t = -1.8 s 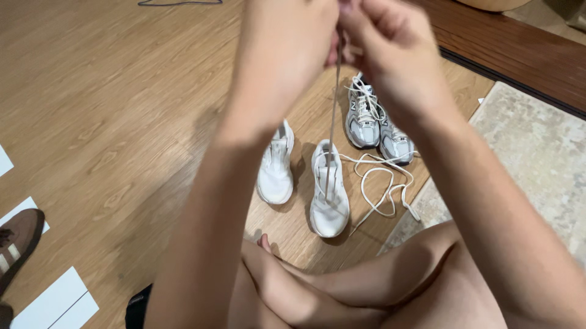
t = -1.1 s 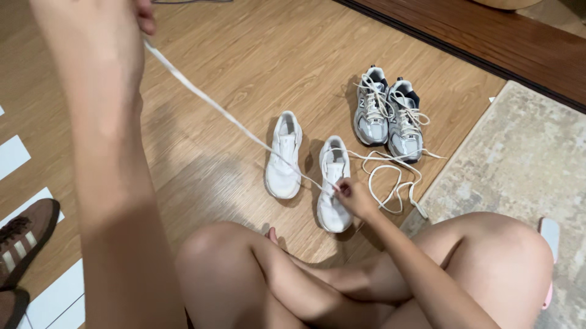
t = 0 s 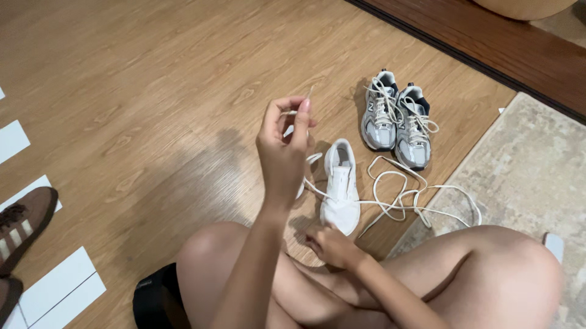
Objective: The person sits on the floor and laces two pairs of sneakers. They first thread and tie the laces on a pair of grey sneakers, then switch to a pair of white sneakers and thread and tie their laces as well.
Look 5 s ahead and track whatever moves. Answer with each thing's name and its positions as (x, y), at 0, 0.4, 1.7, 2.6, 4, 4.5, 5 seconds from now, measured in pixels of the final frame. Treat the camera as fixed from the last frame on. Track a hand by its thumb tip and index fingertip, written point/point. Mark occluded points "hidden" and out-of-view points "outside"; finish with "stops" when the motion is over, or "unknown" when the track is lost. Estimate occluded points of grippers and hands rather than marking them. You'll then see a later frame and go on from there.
left hand: (309, 115)/(311, 115) (318, 177)/(316, 177) (332, 204)/(332, 207) (331, 204)/(328, 206) (330, 198)/(327, 200) (334, 194)/(328, 192) (336, 194)/(332, 191)
right hand: (313, 237)/(308, 226) (339, 214)/(335, 199) (347, 208)/(345, 202) (345, 210)/(344, 204) (333, 172)/(343, 166) (334, 176)/(342, 170) (334, 179)/(340, 172)

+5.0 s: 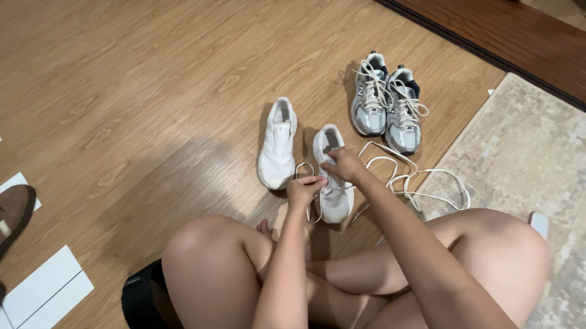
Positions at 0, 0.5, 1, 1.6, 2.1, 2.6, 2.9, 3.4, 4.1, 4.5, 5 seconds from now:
white shoelace: (330, 189) (321, 192) (314, 178) (260, 144) (304, 184) (290, 193) (290, 194) (287, 193) (297, 182) (300, 177) (300, 174)
left hand: (324, 182)/(321, 179) (294, 143)/(294, 145) outside outside (283, 138)/(286, 131) (317, 185)/(315, 182) (311, 184)/(311, 180) (305, 176)/(303, 166) (321, 188)/(317, 193) (317, 183)/(317, 182) (315, 183)/(319, 182)
right hand: (322, 167)/(329, 160) (322, 167)/(328, 160) (322, 171)/(325, 163) (321, 174)/(324, 165) (327, 175)/(328, 161) (329, 199)/(331, 187) (330, 195)/(331, 186) (330, 186)/(331, 181) (330, 195)/(331, 180) stops

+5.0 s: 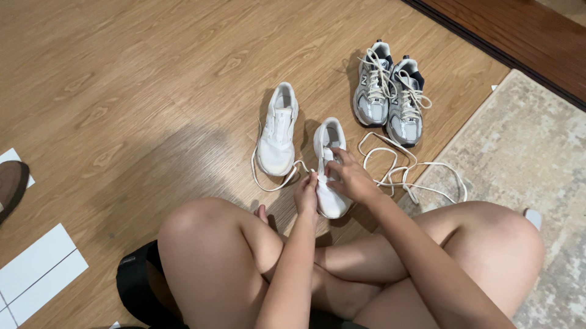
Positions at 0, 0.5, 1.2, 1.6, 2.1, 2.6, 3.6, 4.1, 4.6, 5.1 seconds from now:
white shoelace: (299, 164) (299, 164) (299, 165) (300, 169) (299, 169) (293, 176) (317, 180) stops
left hand: (314, 174)/(317, 173) (309, 179)/(312, 179) (318, 182)/(317, 183) (311, 181)/(312, 176) (315, 191)/(320, 185) (320, 180)/(321, 178) (312, 177)/(313, 172) (314, 180)/(308, 174) (321, 180)/(311, 178) (323, 183)/(315, 189)
right hand: (330, 186)/(328, 172) (332, 190)/(332, 179) (333, 190)/(332, 174) (333, 189)/(333, 174) (329, 188)/(332, 180) (336, 188)/(334, 182) (327, 187)/(329, 182) (327, 186)/(330, 179) (327, 186)/(330, 181) (344, 178)/(352, 168)

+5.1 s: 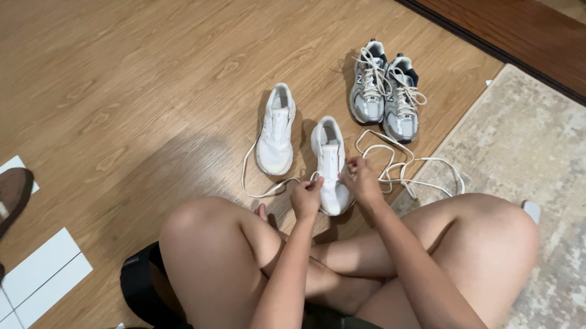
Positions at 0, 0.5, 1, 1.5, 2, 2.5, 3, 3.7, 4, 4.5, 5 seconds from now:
white shoelace: (316, 175) (313, 172) (315, 172) (325, 183) (337, 182) (363, 176) (373, 165) (324, 119) (319, 122) (325, 121) (316, 134)
left hand: (322, 180)/(315, 186) (310, 188)/(306, 187) (323, 190)/(314, 185) (318, 184)/(312, 186) (306, 176)/(302, 174) (341, 180)/(343, 179) (422, 145)/(424, 143) (286, 122)/(289, 131) (287, 128)/(292, 133) (285, 127)/(289, 124) (289, 146)/(295, 138)
right hand: (342, 174)/(350, 163) (334, 186)/(343, 178) (337, 185)/(345, 181) (342, 187)/(348, 188) (361, 171)/(364, 175) (426, 160)/(425, 165) (444, 130)/(441, 138) (431, 114)/(426, 113) (451, 112)/(446, 106) (469, 116)/(465, 110) (510, 89)/(520, 89)

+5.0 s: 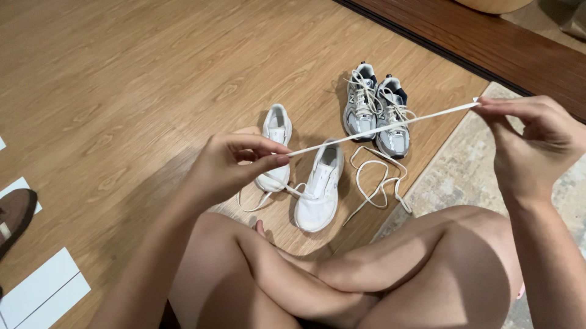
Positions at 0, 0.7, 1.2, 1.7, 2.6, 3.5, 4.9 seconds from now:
white sneaker: (320, 186) (320, 186) (320, 186) (320, 186) (323, 173) (323, 177) (323, 178)
white shoelace: (307, 150) (334, 160) (315, 191) (289, 198) (287, 197) stops
left hand: (282, 161)/(288, 154) (315, 170)/(320, 166) (343, 161)/(343, 150) (332, 196)/(325, 191) (320, 198)/(319, 194) (325, 194)/(319, 196) (325, 195)/(320, 197)
right hand: (479, 106)/(487, 106) (477, 105)/(480, 96) (343, 161)/(339, 135) (343, 185)/(344, 183) (328, 206)/(329, 205) stops

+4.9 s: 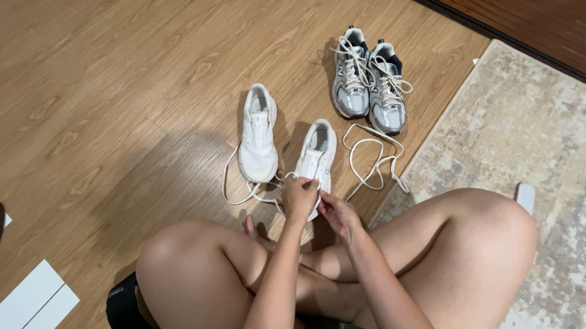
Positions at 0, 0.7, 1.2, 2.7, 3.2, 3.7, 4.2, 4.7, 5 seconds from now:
white sneaker: (314, 167) (314, 167) (309, 167) (273, 112) (287, 117) (286, 111) (302, 135) (316, 172) (319, 172)
white shoelace: (276, 190) (274, 189) (278, 195) (278, 211) (278, 218) (267, 202) (332, 155) (329, 172) (340, 150)
left hand: (318, 182)/(312, 183) (316, 182)/(309, 182) (309, 178)/(316, 180) (332, 188)/(328, 187) (337, 188)/(330, 183) (331, 180)/(328, 175) (319, 159)/(317, 155) (324, 179)/(322, 178) (327, 180)/(326, 175)
right hand: (324, 193)/(320, 194) (326, 190)/(322, 191) (335, 183)/(336, 177) (353, 192)/(384, 185) (362, 191)/(392, 194) (345, 180)/(346, 163) (352, 135)/(342, 136) (360, 104)/(354, 103) outside

